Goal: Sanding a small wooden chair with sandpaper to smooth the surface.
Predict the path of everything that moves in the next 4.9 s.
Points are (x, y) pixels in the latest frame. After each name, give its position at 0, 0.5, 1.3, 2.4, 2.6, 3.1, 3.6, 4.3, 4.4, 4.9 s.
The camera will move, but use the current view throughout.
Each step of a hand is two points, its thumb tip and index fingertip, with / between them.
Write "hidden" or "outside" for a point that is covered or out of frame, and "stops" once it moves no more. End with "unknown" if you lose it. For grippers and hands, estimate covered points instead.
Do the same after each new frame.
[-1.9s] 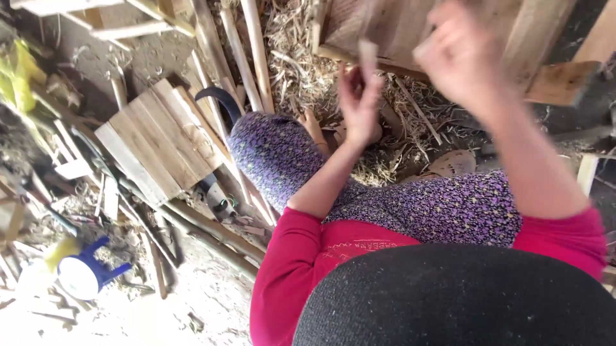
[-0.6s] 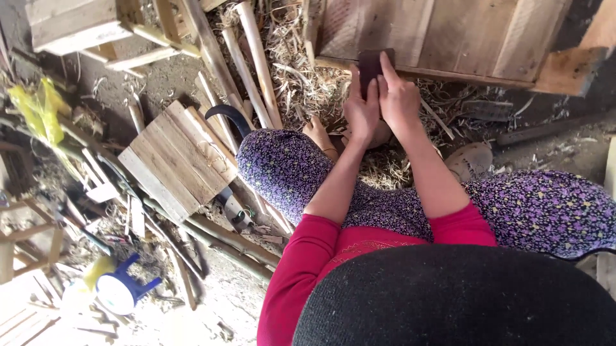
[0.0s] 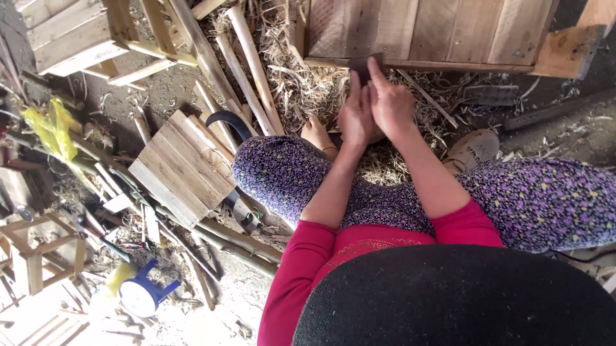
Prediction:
dark red-brown sandpaper: (365, 69) (399, 71) (406, 71) (489, 68) (485, 72) (488, 60) (478, 69) (476, 62) (475, 62) (483, 57)
left hand: (366, 90)/(350, 71) (396, 89)/(388, 70) (403, 91)/(397, 70) (458, 66)/(464, 39) (436, 84)/(458, 37) (433, 72)/(459, 39) (436, 69)/(460, 38) (438, 70)/(464, 36) stops
right hand: (373, 79)/(373, 55) (405, 80)/(414, 55) (413, 82)/(422, 59) (494, 74)/(513, 52) (491, 73)/(513, 52) (491, 70)/(510, 50) (488, 73)/(506, 53) (485, 65)/(503, 44) (484, 66)/(501, 45) (494, 63)/(509, 42)

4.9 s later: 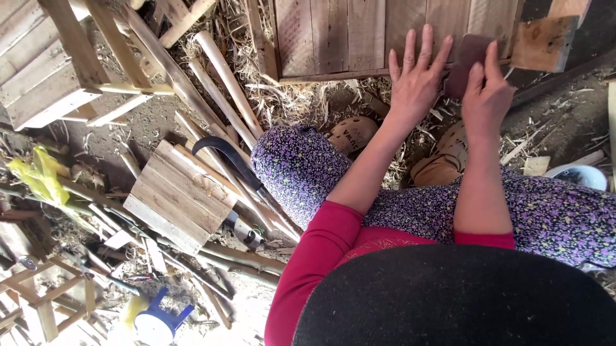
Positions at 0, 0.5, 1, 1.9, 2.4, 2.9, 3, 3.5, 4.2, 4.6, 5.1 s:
dark red-brown sandpaper: (467, 63) (462, 69) (463, 63) (465, 68) (501, 89) hidden hidden hidden hidden hidden hidden
right hand: (479, 69)/(493, 47) (473, 72)/(488, 51) (474, 68)/(488, 44) (480, 69)/(491, 49) (515, 84)/(528, 58) (537, 97)/(551, 57) (536, 100)/(550, 59) (517, 80)/(541, 37) (523, 70)/(541, 82) (515, 65)/(540, 74) (516, 53)/(531, 56)

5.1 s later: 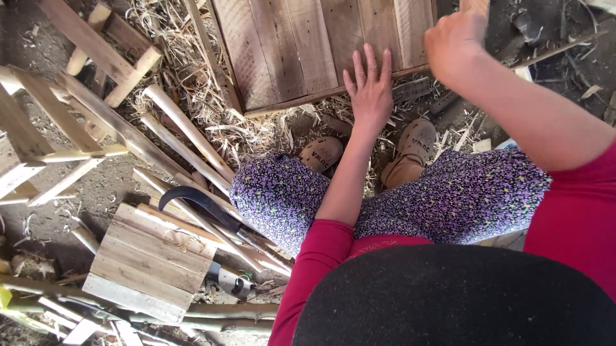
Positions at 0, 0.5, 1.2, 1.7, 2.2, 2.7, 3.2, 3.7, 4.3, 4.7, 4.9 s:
small wooden chair with armrests: (324, 41) (324, 41) (324, 41) (324, 41) (324, 41) outside (333, 0) (299, 27) (300, 52) (326, 62) (353, 38)
left hand: (380, 87)/(384, 52) (381, 85)/(385, 51) (381, 85)/(384, 49) (387, 82)/(385, 50) (401, 78)/(383, 39) (494, 56)/outside (424, 93)/(422, 46) (370, 146)/(348, 126) (386, 154)/(362, 133) (385, 173)/(378, 145) (381, 172)/(379, 144)
right hand: (442, 49)/(454, 50) (446, 40)/(457, 45) (449, 34)/(456, 35) (443, 41)/(447, 44) outside outside outside outside outside outside outside

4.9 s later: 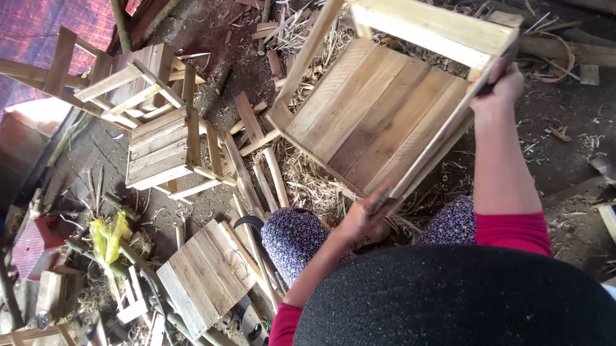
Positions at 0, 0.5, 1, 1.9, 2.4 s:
dark red-brown sandpaper: (499, 69) (520, 48) (534, 58) (505, 70) (510, 70)
small wooden chair with armrests: (383, 108) (397, 93) (387, 90) (384, 88) (387, 102)
left hand: (391, 204)/(391, 177) (347, 169)/(350, 152) (320, 131)/(318, 130) (310, 123)/(313, 123) (290, 112)/(296, 112)
right hand: (507, 66)/(493, 56) (531, 52)/(514, 49) (551, 47)/(539, 61) (518, 55)/(500, 54) (525, 57)/(506, 58)

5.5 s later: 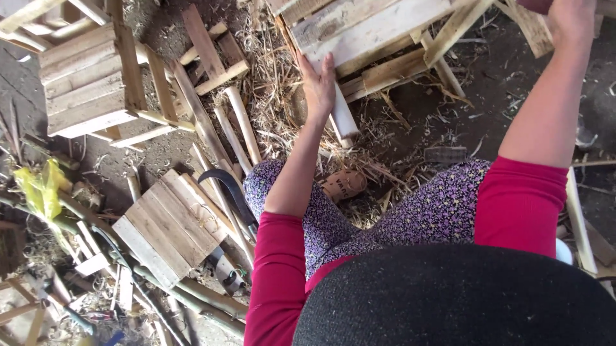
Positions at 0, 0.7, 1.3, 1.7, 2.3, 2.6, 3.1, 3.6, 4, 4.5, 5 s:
dark red-brown sandpaper: hidden hidden (405, 21) (388, 22) (372, 34) (382, 17) (363, 42) (379, 28) (387, 20) outside (352, 44)
small wooden chair with armrests: (395, 29) (388, 45) (367, 38) (364, 35) (386, 24) (386, 25) (388, 23) (389, 21) (387, 24) (391, 21) (381, 26)
left hand: (329, 54)/(297, 48) (341, 80)/(302, 70) (347, 104)/(301, 92) (357, 111)/(328, 85) (381, 125)/(346, 86) (381, 125)/(349, 86) (385, 129)/(355, 85) (383, 130)/(356, 89) (376, 123)/(358, 89) (362, 122)/(355, 89) (327, 107)/(295, 82)

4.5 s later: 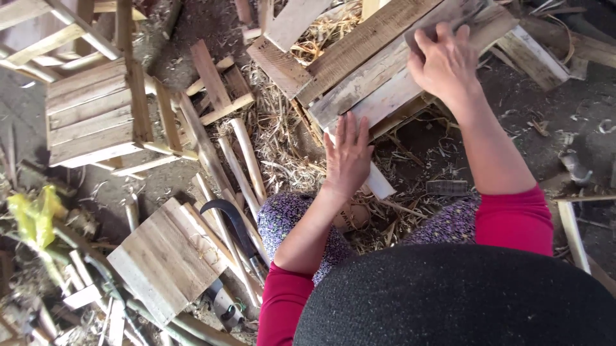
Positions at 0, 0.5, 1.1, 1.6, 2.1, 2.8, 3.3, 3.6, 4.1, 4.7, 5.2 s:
dark red-brown sandpaper: (418, 40) (360, 79) (342, 80) (341, 61) (332, 57) (340, 72) (325, 70) (333, 78) (365, 52) (391, 25) (397, 19)
small wooden chair with armrests: (393, 60) (384, 64) (381, 62) (380, 64) (382, 63) (378, 67) (378, 67) (379, 68) (378, 67) (380, 65) (383, 65)
left hand: (371, 145)/(363, 116) (338, 132)/(310, 111) (332, 130)/(306, 117) (333, 130)/(310, 118) (333, 129)/(309, 117) (337, 131)/(315, 110) (338, 130)/(317, 110) (340, 130)/(319, 108) stops
right hand: (420, 44)/(424, 26) (363, 81)/(364, 70) (344, 94)/(338, 79) (338, 67)/(340, 56) (335, 66)/(336, 48) (335, 85)/(335, 69) (324, 82)/(324, 65) (334, 88)/(334, 72) (362, 63)/(368, 53) (392, 32)/(396, 24) (400, 25)/(402, 22)

